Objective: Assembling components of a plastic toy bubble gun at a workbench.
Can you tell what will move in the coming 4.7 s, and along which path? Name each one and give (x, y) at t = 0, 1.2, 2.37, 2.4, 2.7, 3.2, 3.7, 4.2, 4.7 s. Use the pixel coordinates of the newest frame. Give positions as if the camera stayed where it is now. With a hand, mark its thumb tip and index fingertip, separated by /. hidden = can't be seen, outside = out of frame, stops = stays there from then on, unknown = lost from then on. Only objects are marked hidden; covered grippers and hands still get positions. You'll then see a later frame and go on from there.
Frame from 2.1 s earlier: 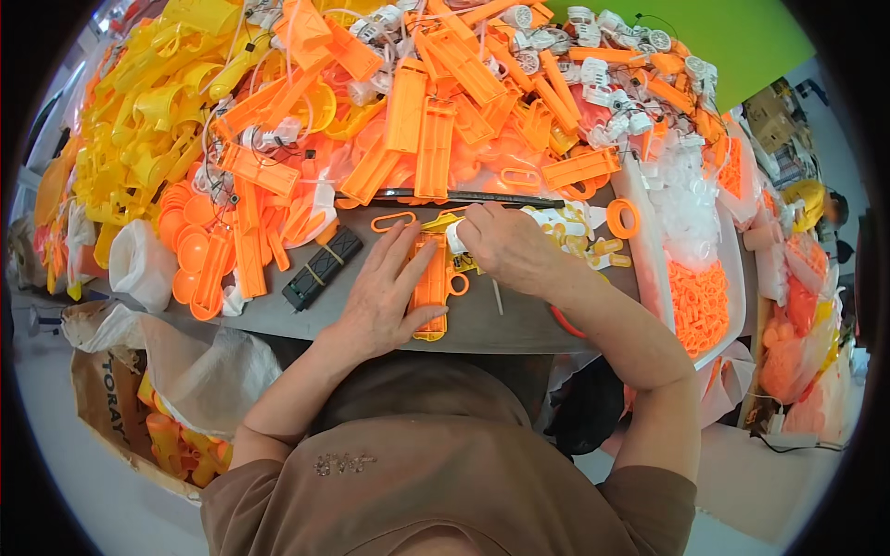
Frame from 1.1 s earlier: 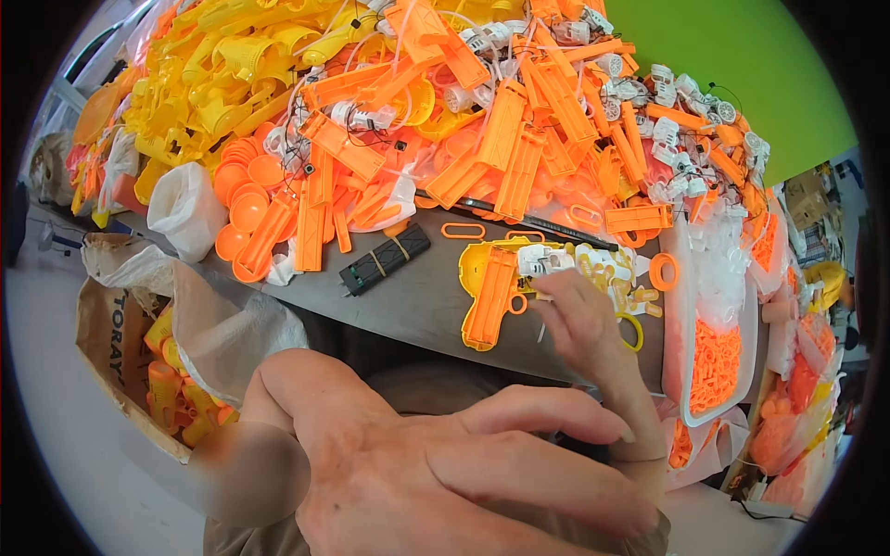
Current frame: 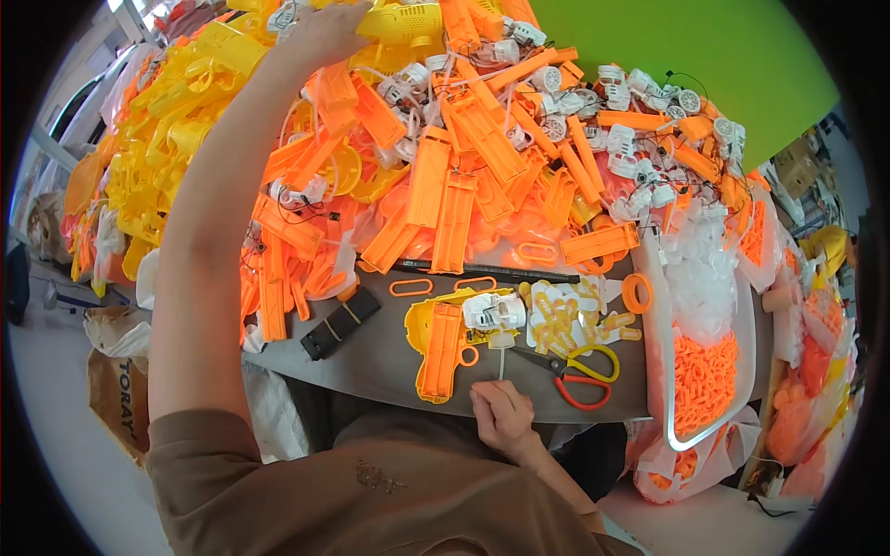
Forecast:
yellow vented bubble gun shell half: (403, 25) (467, 314) (465, 318) (464, 319) (464, 321) (460, 323) (431, 387) stops
yellow bubble gun half with orange grip and white mechanism: (451, 327) (451, 327) (450, 358) (449, 358) (450, 362) (446, 363) (461, 371) (458, 359) (455, 399)
left hand: (356, 48)/(362, 8) (444, 340)/(436, 289) (449, 350)/(437, 307) (448, 350)/(435, 307) (446, 354)/(434, 311) (426, 332)/(406, 284) (429, 429)/(451, 348) (425, 426)/(446, 341) (420, 412)/(445, 343)
right hand: (475, 392)/(476, 388) (525, 371)/(526, 364) (508, 343)/(521, 318) (508, 343)/(520, 318) (504, 344)/(518, 319) (499, 338)/(518, 311) (480, 410)/(518, 355) (475, 398)/(490, 332) (488, 394)/(495, 324)

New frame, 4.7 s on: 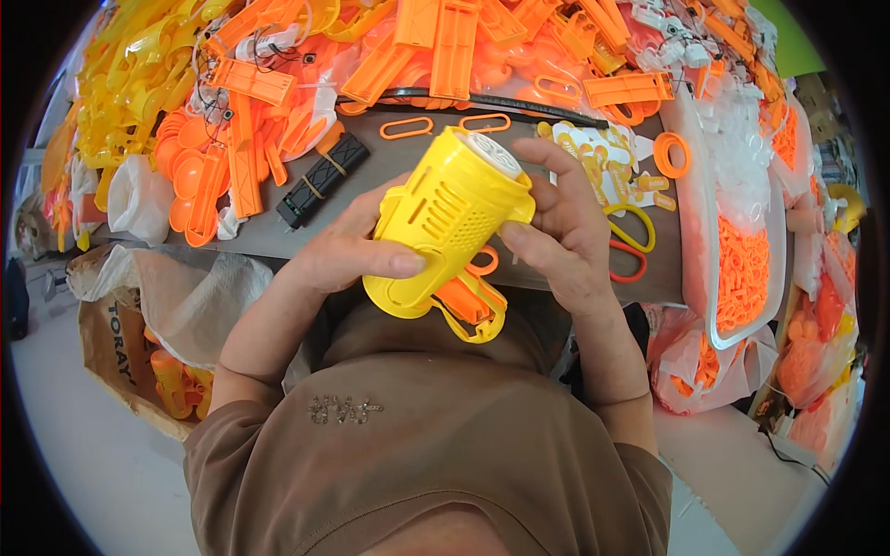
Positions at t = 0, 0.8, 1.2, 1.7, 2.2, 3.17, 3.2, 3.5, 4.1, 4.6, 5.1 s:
yellow vented bubble gun shell half: (438, 222) (429, 199) (421, 316) (414, 343) (417, 321) (453, 317) (454, 317) (460, 317) (469, 309) (474, 309) (455, 333)
yellow bubble gun half with orange grip and white mechanism: (466, 243) (454, 244) (449, 245) (454, 282) (458, 283) (486, 292) (486, 292) (488, 291) (488, 286) (490, 279) (479, 299)
left hand: (418, 259)/(450, 181) (408, 255)/(440, 179) (403, 345)/(435, 217) (429, 337)/(447, 223) (432, 342)/(458, 238) (450, 347)/(495, 257) (450, 347)/(495, 256) (461, 355)/(495, 255) (465, 341)/(484, 254) (465, 337)/(481, 255) (462, 365)/(462, 259)
right hand: (511, 235)/(514, 147) (494, 202)/(498, 120) (493, 312)/(500, 217) (488, 326)/(499, 240) (488, 349)/(463, 229) (500, 317)/(488, 240) (501, 315)/(489, 239) (500, 316)/(484, 242) (500, 291)/(485, 250) (502, 288)/(495, 255) (496, 329)/(482, 276)

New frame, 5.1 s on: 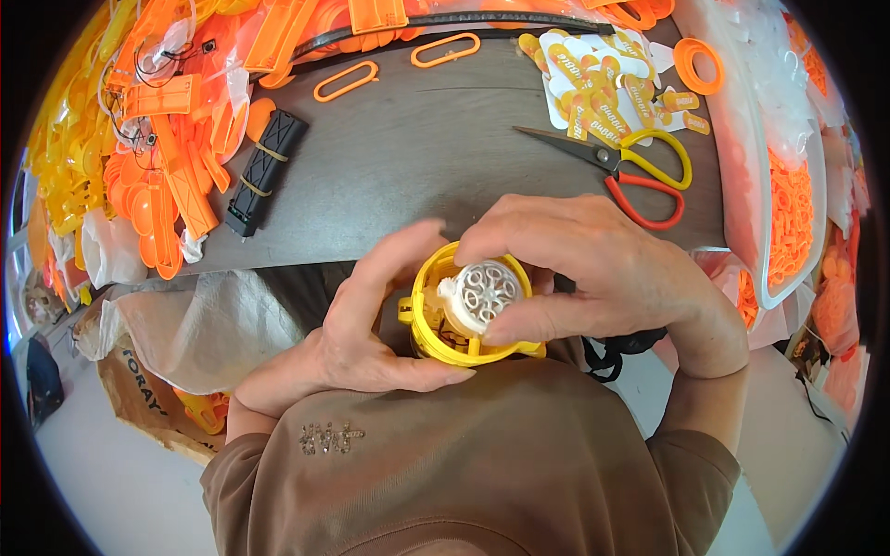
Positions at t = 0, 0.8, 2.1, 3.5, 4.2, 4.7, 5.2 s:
yellow vented bubble gun shell half: (442, 347) (444, 372) (444, 362) (446, 363) (497, 194) (465, 116) (457, 120)
yellow bubble gun half with orange grip and white mechanism: (473, 289) (469, 315) (467, 407) (459, 413) (498, 241) (435, 185) (422, 182)
left hand: (461, 375)/(438, 246) (473, 395)/(476, 290) (486, 404)/(480, 315) (462, 419)/(500, 314) (479, 273)/(480, 132) (440, 179)/(447, 82) (438, 178)/(444, 83)
right hand: (495, 335)/(466, 268) (491, 367)/(459, 285) (481, 427)/(501, 363) (469, 431)/(491, 380) (556, 164)/(506, 96) (547, 83)/(504, 55) (530, 85)/(490, 70)

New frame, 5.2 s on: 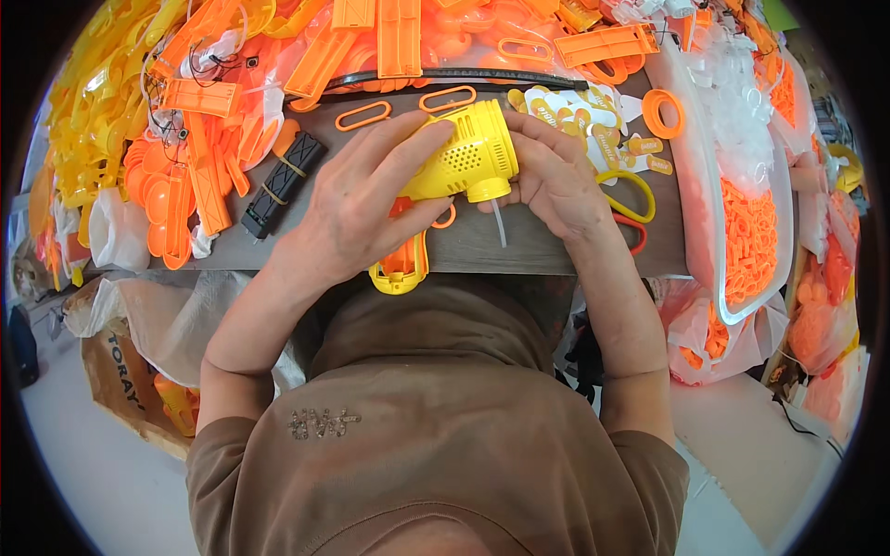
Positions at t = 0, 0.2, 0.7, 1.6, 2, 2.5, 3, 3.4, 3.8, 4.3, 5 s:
yellow vented bubble gun shell half: (452, 158) (377, 145) (275, 141) stops
yellow bubble gun half with orange grip and white mechanism: (420, 206) (432, 183) (418, 171) (433, 173) (397, 198) (382, 225) (388, 231) (393, 229) (376, 251) (369, 244) (373, 256)
left hand: (433, 204)/(447, 127) (391, 193)/(347, 103) (358, 154)/(358, 94) (397, 181)/(432, 132) (344, 205)/(370, 143) (324, 213)/(356, 158) (349, 214)/(367, 146) (348, 214)/(371, 149) (358, 237)/(367, 162) (352, 233)/(351, 157) (362, 245)/(359, 168)
right hand: (512, 132)/(482, 118) (509, 129)/(481, 116) (507, 134)/(484, 119) (470, 151)/(454, 129) (454, 181)/(420, 140) (435, 226)/(415, 159) (396, 299)/(398, 142) (398, 283)/(404, 146) (393, 297)/(385, 175) stops

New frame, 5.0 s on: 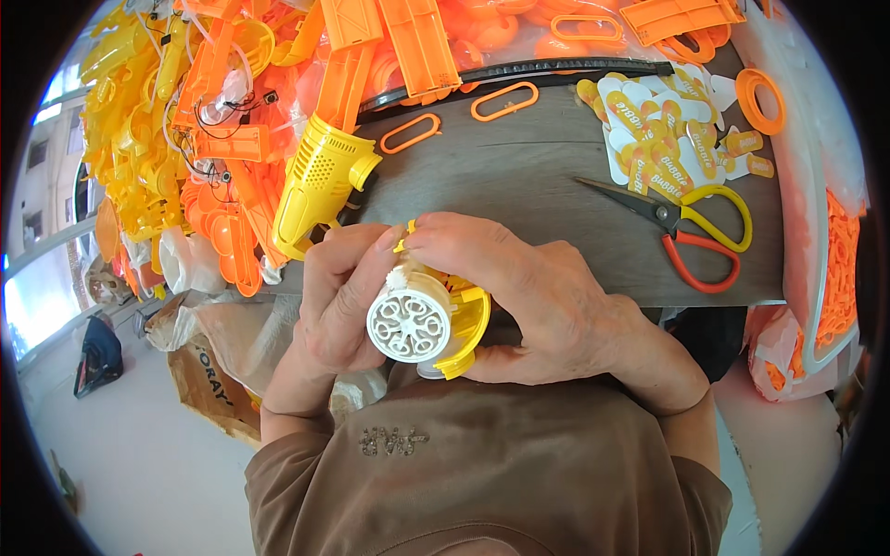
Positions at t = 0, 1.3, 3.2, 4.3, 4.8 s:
yellow vented bubble gun shell half: (320, 178) (320, 178) (280, 197) (489, 190) (495, 174)
yellow bubble gun half with orange grip and white mechanism: (428, 313) (417, 325) (468, 198) (468, 198) (454, 236)
left hand: (421, 290)/(396, 226) (376, 291)/(403, 269) (295, 249)/(237, 200) (471, 238)/(455, 166) (469, 224)/(464, 145)
right hand: (450, 355)/(421, 243) (438, 373)/(419, 245) (617, 234)/(617, 172) (616, 235)/(615, 181) (568, 239)/(582, 173)

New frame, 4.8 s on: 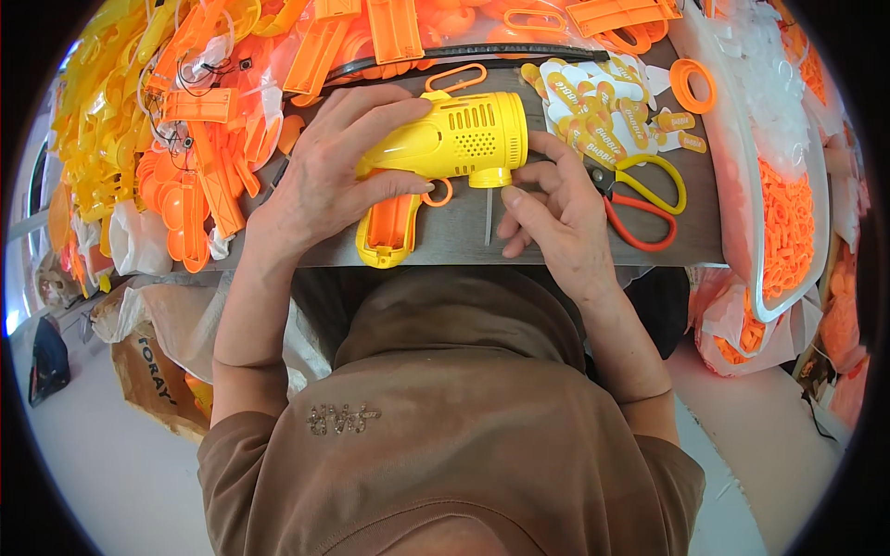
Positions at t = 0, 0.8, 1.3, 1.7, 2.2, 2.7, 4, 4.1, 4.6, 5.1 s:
yellow vented bubble gun shell half: (445, 139) (423, 176) (430, 224) (424, 241) (368, 267) (358, 261) (429, 237) (431, 235) (424, 221) (431, 236)
yellow bubble gun half with orange grip and white mechanism: (403, 199) (418, 230) (456, 299) (448, 304) (404, 340) (404, 328) (437, 162) (438, 160) (452, 158) (444, 170)
left hand: (418, 183)/(420, 108) (406, 217)/(361, 90) (407, 291)/(389, 191) (395, 277)/(382, 182) (387, 289)/(347, 199) (381, 305)/(346, 205) (383, 292)/(284, 177) (386, 289)/(285, 179) (371, 231)/(307, 163) (373, 246)/(316, 193)
right hand: (512, 197)/(524, 143) (494, 217)/(539, 120) (494, 333)/(570, 101) (460, 336)/(490, 183) (399, 347)/(402, 215) (419, 387)/(380, 204) (483, 288)/(522, 124) (483, 286)/(524, 123) (465, 281)/(554, 138) (479, 282)/(531, 144)

